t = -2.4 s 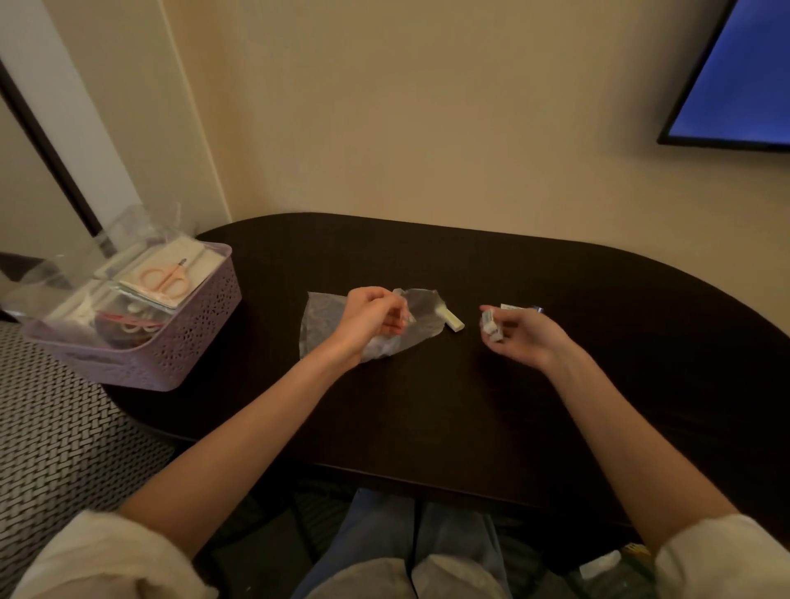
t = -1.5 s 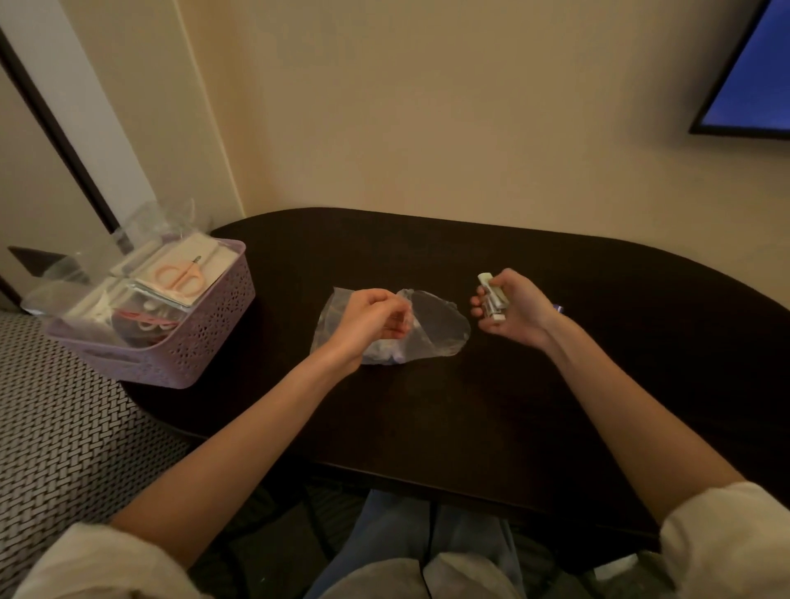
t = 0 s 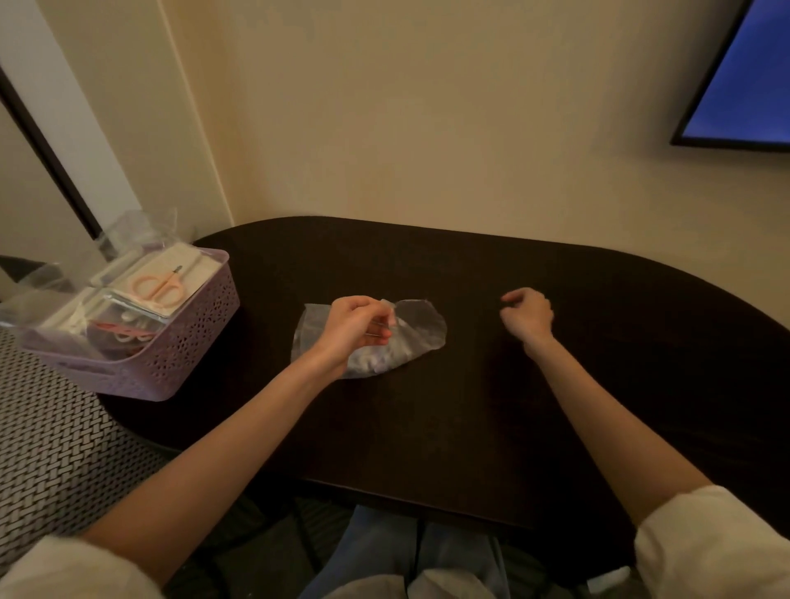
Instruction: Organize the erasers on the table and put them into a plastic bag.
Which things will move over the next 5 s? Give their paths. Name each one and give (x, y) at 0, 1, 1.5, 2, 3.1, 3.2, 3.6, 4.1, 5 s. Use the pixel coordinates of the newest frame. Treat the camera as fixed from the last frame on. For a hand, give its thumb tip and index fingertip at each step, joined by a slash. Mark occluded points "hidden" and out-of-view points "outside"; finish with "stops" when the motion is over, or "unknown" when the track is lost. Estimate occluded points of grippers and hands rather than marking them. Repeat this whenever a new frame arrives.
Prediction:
clear plastic bag: (377, 340) (375, 342) (372, 342) (368, 345) (333, 322) (326, 315) (321, 303) (327, 308) (321, 304)
bunch of white erasers: (380, 358) (369, 361) (363, 362) hidden hidden hidden (329, 340) (340, 335) (308, 337)
blue-sleeved erasers: hidden (512, 314) (446, 307) hidden (336, 355) (322, 355) (308, 339) (311, 340) (316, 343)
left hand: (392, 311)/(397, 318) (394, 310)/(398, 316) (387, 311)/(391, 315) (386, 314)/(393, 318) (322, 265)/(330, 278) (307, 251)/(318, 263) (295, 252)/(311, 261) (314, 256)/(318, 249) (310, 241)/(313, 237)
right hand: (505, 313)/(505, 297) (518, 325)/(510, 299) (443, 310)/(432, 302) (389, 327)/(388, 340) (368, 266)/(364, 276) (354, 254)/(348, 262) (323, 228)/(319, 235) (318, 237)/(313, 245) (350, 250)/(327, 267)

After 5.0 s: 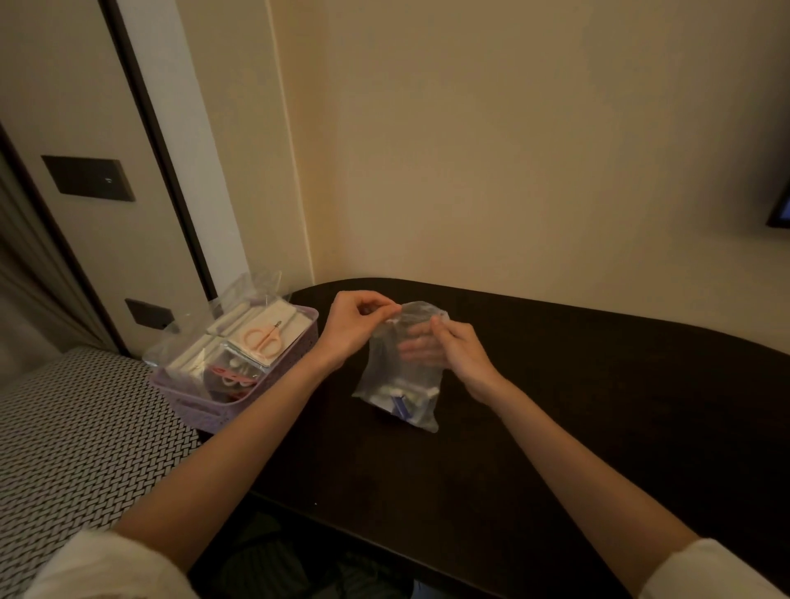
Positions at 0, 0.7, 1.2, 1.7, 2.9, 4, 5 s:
clear plastic bag: (402, 367) (401, 389) (402, 398) (401, 409) (403, 411) (404, 425) (379, 408)
pale green eraser: hidden (397, 422) (396, 415) (394, 414) (397, 412) (394, 414) (377, 401)
bunch of white erasers: (389, 398) (395, 441) (395, 441) (394, 444) (396, 441) (395, 442) (372, 431)
blue-sleeved erasers: (402, 406) (418, 430) (418, 429) (417, 428) (418, 427) (419, 427) (397, 422)
left hand: (398, 308)/(401, 304) (391, 311)/(383, 310) (384, 358)/(386, 352) (383, 365)/(385, 363) (367, 377)/(374, 371) (375, 397)/(384, 395) (358, 376)/(356, 376)
right hand: (433, 318)/(410, 332) (427, 327)/(412, 340) (424, 351)/(416, 355) (430, 358)/(417, 357) (433, 361)/(431, 362) (432, 393)/(431, 395) (395, 363)/(401, 369)

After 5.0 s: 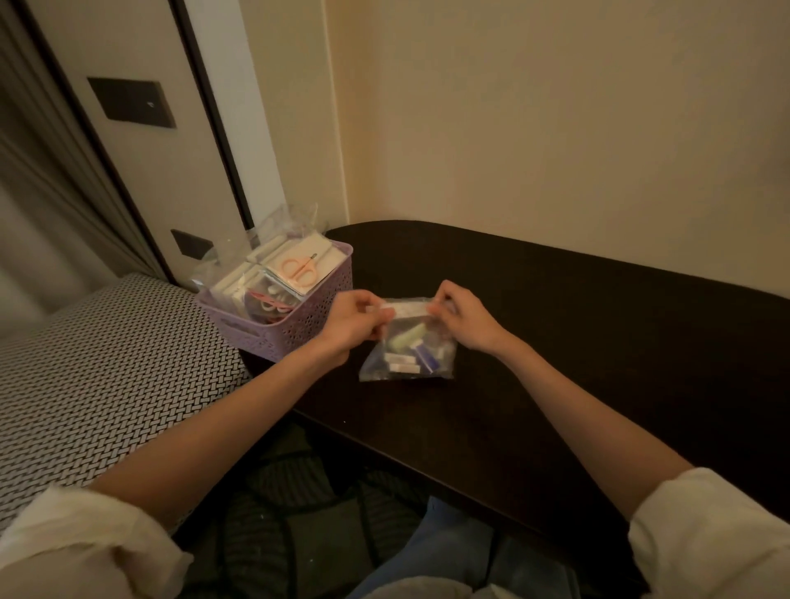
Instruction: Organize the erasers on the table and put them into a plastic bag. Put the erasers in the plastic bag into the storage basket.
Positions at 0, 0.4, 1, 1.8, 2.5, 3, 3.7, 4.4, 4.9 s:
clear plastic bag: (410, 342) (290, 249) (263, 280) (270, 298) (268, 302) (272, 304) (287, 298) (347, 225) (363, 212)
purple storage basket: (279, 296) (279, 296) (279, 296) (279, 296) (279, 296) (279, 296) (293, 289) (383, 224) (403, 210)
pale green eraser: (407, 336) (287, 240) hidden hidden hidden hidden hidden hidden hidden
blue-sleeved erasers: (426, 357) (303, 267) (267, 308) hidden hidden hidden hidden hidden hidden
left hand: (391, 311)/(388, 310) (268, 199)/(265, 197) (241, 245)/(242, 238) (257, 308)/(258, 289) (254, 311)/(255, 311) (227, 275)/(224, 260) (253, 287)/(241, 286) (329, 216)/(341, 216) (357, 206)/(358, 220)
right hand: (428, 301)/(433, 307) (320, 210)/(327, 218) (287, 266)/(290, 263) (291, 276)/(284, 280) (282, 296)/(280, 299) (323, 262)/(320, 262) (337, 270)/(338, 276) (413, 224)/(422, 228) (416, 232)/(429, 233)

